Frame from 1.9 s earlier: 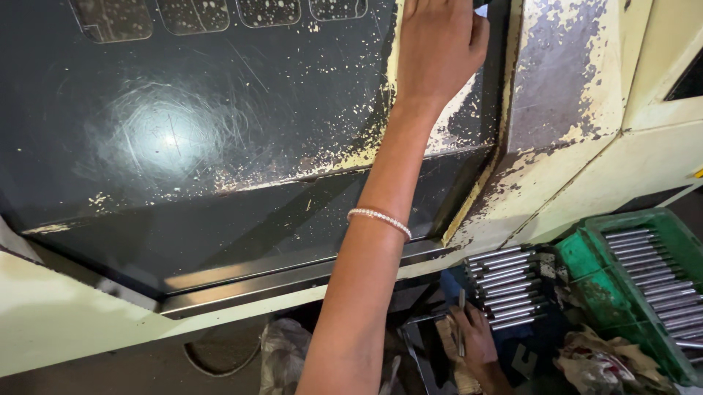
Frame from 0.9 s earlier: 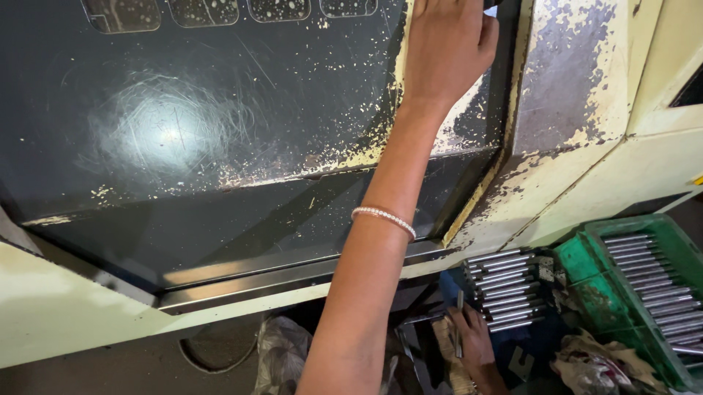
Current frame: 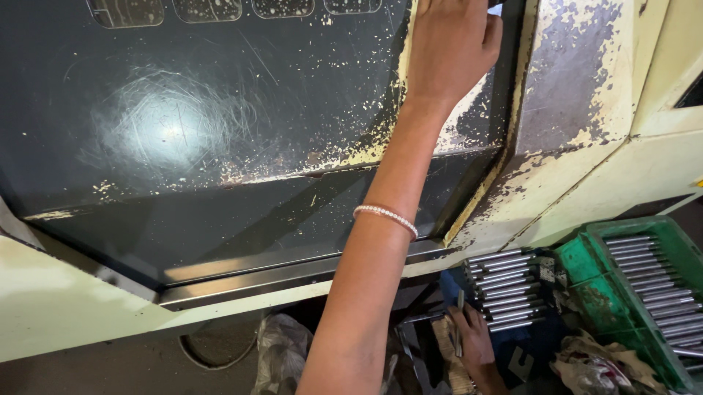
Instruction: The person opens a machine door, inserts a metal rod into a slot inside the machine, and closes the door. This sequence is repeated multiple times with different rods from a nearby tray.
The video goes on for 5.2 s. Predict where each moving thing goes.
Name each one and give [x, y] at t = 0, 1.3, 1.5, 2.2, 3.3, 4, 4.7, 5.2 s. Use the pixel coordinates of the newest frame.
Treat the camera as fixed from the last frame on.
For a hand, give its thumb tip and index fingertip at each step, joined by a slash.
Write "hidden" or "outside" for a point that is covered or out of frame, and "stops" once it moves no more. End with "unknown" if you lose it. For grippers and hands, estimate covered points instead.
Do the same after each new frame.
metal rod: [459, 325] [459, 324] [459, 324] [458, 323] [458, 323] [458, 322] [444, 326] [450, 323]
left hand: [490, 15]/outside [481, 18]/outside [473, 25]/outside [469, 23]/outside [479, 17]/outside [496, 14]/[484, 0] unknown

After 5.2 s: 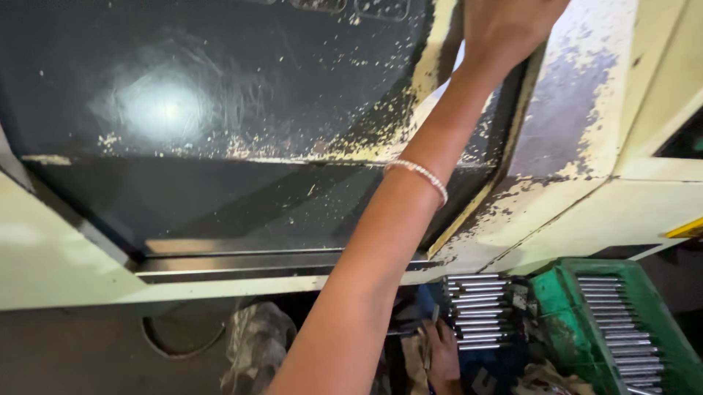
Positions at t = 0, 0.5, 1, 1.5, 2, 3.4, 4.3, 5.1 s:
dark grey sliding machine door: [283, 115] [283, 115] [272, 115] [270, 113] [268, 114] [276, 116] stops

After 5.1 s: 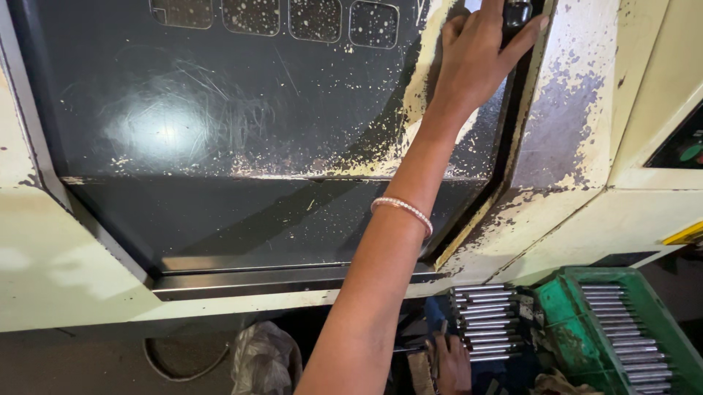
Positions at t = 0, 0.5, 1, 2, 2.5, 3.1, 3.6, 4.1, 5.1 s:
metal rod: [438, 350] [440, 348] [439, 347] [440, 348] [441, 348] [442, 346] [441, 347] [442, 346] [576, 185]
left hand: [540, 27]/outside [537, 30]/outside [531, 32]/[510, 4] [530, 33]/[511, 1] [528, 35]/[510, 3] [527, 34]/[515, 13] [530, 32]/[516, 16] [527, 36]/[512, 9] [520, 36]/[504, 0]
right hand: [433, 344]/[437, 328] [433, 345]/[438, 329] [433, 345]/[438, 329] [439, 350]/[439, 331] [433, 345]/[439, 330] [441, 348]/[439, 330] [445, 355]/[439, 331] [438, 344]/[440, 331] [620, 170]/[556, 178]

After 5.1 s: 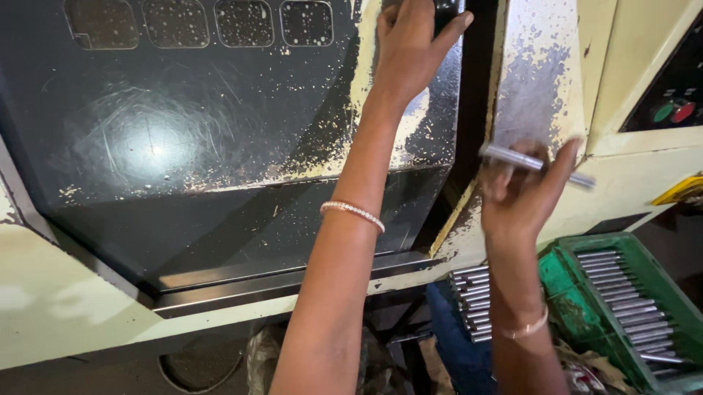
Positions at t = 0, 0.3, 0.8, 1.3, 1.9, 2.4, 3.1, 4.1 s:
metal rod: [537, 166] [562, 108] [513, 115] [514, 113] [515, 114] [516, 112] [525, 113] [513, 113]
right hand: [578, 147]/[517, 161] [608, 90]/[546, 93] [519, 84]/[495, 97] [524, 83]/[496, 98] [527, 82]/[497, 97] [530, 83]/[498, 99] [546, 86]/[509, 96] [525, 85]/[498, 98]

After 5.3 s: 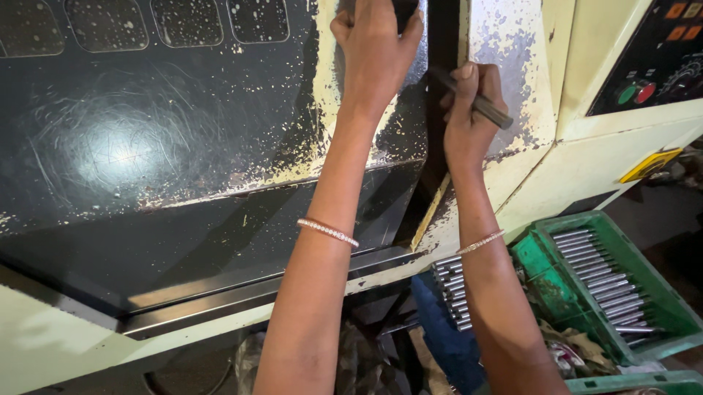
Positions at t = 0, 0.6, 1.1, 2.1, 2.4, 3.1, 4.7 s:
dark grey sliding machine door: [194, 150] [192, 150] [191, 150] [195, 148] [195, 148] [196, 147] [78, 169]
metal rod: [470, 97] [470, 96] [470, 96] [478, 98] [474, 97] [473, 94] [482, 104]
left hand: [418, 19]/outside [417, 17]/outside [416, 15]/outside [420, 13]/outside [420, 13]/outside [421, 14]/outside [202, 24]/[158, 9]
right hand: [470, 68]/[457, 82] [474, 69]/[458, 76] [471, 69]/[455, 77] [484, 70]/[466, 75] [480, 72]/[464, 76] [475, 63]/[460, 74] [481, 73]/[471, 79]

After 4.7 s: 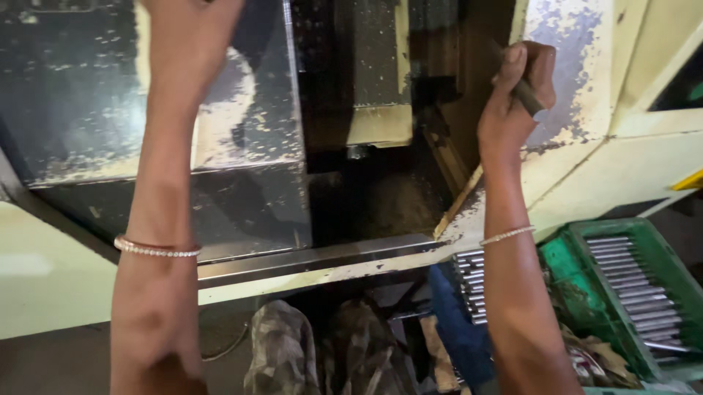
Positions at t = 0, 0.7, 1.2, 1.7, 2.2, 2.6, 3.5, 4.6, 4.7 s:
dark grey sliding machine door: [121, 126] [92, 99] [95, 78] [94, 80] [97, 75] [99, 74] [97, 70] [92, 72] [100, 79]
metal rod: [518, 84] [342, 63] [252, 28] [262, 35] [267, 34] [275, 25] [270, 13] [226, 4] [226, 4]
right hand: [521, 51]/[510, 57] [334, 37]/[320, 51] [233, 4]/[236, 22] outside/[245, 13] outside/[259, 10] outside [287, 1]/[269, 10] [253, 6]/[261, 1] [253, 10]/outside

